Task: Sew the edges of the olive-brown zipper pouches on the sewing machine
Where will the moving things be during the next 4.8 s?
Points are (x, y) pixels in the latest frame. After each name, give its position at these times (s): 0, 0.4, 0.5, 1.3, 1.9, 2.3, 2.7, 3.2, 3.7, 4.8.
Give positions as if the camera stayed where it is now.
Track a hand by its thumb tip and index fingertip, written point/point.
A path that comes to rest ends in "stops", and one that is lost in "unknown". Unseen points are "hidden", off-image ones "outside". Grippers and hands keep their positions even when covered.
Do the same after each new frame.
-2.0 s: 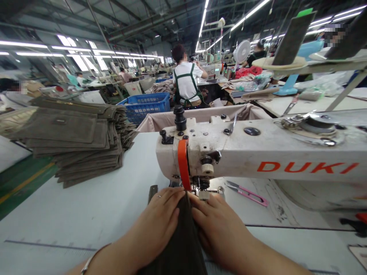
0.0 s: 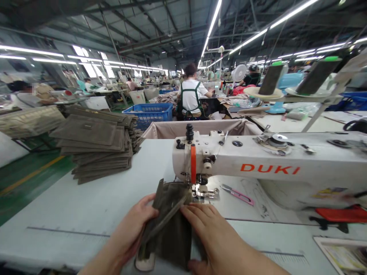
olive-brown zipper pouch: (169, 225) (175, 222) (172, 219) (174, 223) (172, 221) (172, 210) (172, 200) (172, 189) (171, 175) (162, 208)
left hand: (163, 212)/(167, 196) (162, 234)/(166, 207) (171, 256)/(186, 227) (186, 267)/(196, 266) (181, 268)/(192, 268) unknown
right hand: (191, 261)/(180, 209) (184, 258)/(187, 258) (184, 261)/(188, 260) outside/(199, 273) outside/(195, 268) unknown

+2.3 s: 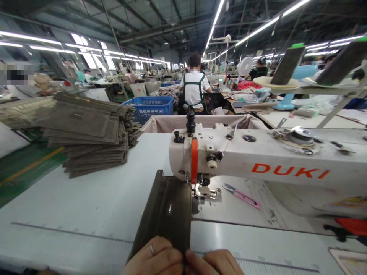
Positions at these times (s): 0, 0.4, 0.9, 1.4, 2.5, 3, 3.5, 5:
olive-brown zipper pouch: (168, 212) (169, 201) (169, 187) (169, 173) (158, 209) (157, 213) (158, 213) (159, 183)

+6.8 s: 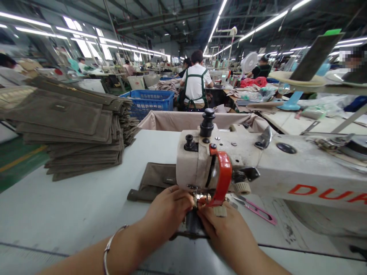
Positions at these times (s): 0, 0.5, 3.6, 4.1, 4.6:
olive-brown zipper pouch: (58, 115) (58, 115) (11, 105) hidden (119, 251)
left hand: (192, 202)/(196, 209) (192, 197)/(196, 202) (90, 126)/(89, 115) (21, 94)/(46, 83) (141, 230)/(140, 216)
right hand: (204, 211)/(197, 212) (204, 206)/(196, 204) unknown

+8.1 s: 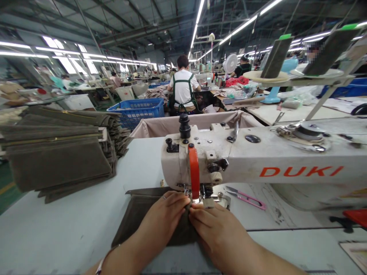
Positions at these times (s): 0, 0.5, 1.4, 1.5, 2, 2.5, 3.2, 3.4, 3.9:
olive-brown zipper pouch: (154, 216) (155, 215) (154, 213) (155, 213) (155, 208) (158, 199) stops
left hand: (181, 209)/(194, 203) (185, 221)/(191, 203) (178, 219)/(190, 208) (179, 220)/(192, 209) (183, 220)/(198, 213) (187, 226)/(195, 221) (188, 221)/(196, 226) (188, 220)/(196, 225) (189, 216)/(194, 221)
right hand: (197, 228)/(187, 219) (205, 232)/(189, 224) (197, 236)/(195, 232) (197, 235)/(196, 238) (198, 239)/(194, 244) (200, 234)/(192, 235) (202, 233)/(196, 235) (204, 233)/(195, 233) (204, 231)/(190, 226)

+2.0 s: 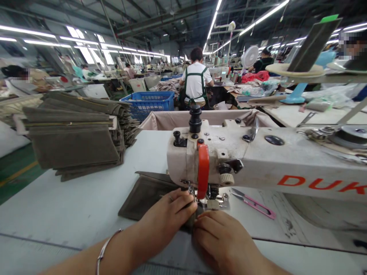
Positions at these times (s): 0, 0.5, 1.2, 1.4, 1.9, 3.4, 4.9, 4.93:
olive-brown zipper pouch: (157, 199) (161, 192) (160, 192) (160, 192) (159, 190) (156, 242) (165, 242) (165, 243)
left hand: (184, 215)/(200, 211) (187, 223)/(197, 219) (189, 218)/(197, 224) (189, 217)/(197, 223) (191, 213)/(195, 218) (180, 207)/(192, 207) outside outside
right hand: (197, 237)/(193, 241) (200, 232)/(191, 232) (202, 232)/(196, 233) (204, 232)/(195, 231) (204, 231)/(191, 223) (199, 227)/(186, 206) outside outside

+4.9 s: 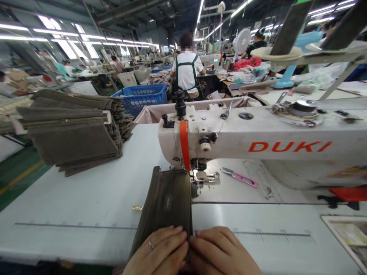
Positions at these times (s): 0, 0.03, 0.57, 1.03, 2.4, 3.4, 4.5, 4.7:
olive-brown zipper pouch: (166, 212) (166, 213) (167, 214) (167, 214) (169, 185) (167, 163) (155, 184) (158, 203)
left hand: (180, 256)/(189, 246) (180, 256)/(189, 247) (181, 259)/(194, 253) (181, 264)/(194, 259) (183, 216)/(190, 216) (184, 175)/(189, 177) (172, 224)/(181, 192) (174, 220)/(185, 208)
right hand: (195, 251)/(191, 254) (195, 254)/(191, 257) (203, 274)/(193, 267) outside/(194, 268) unknown

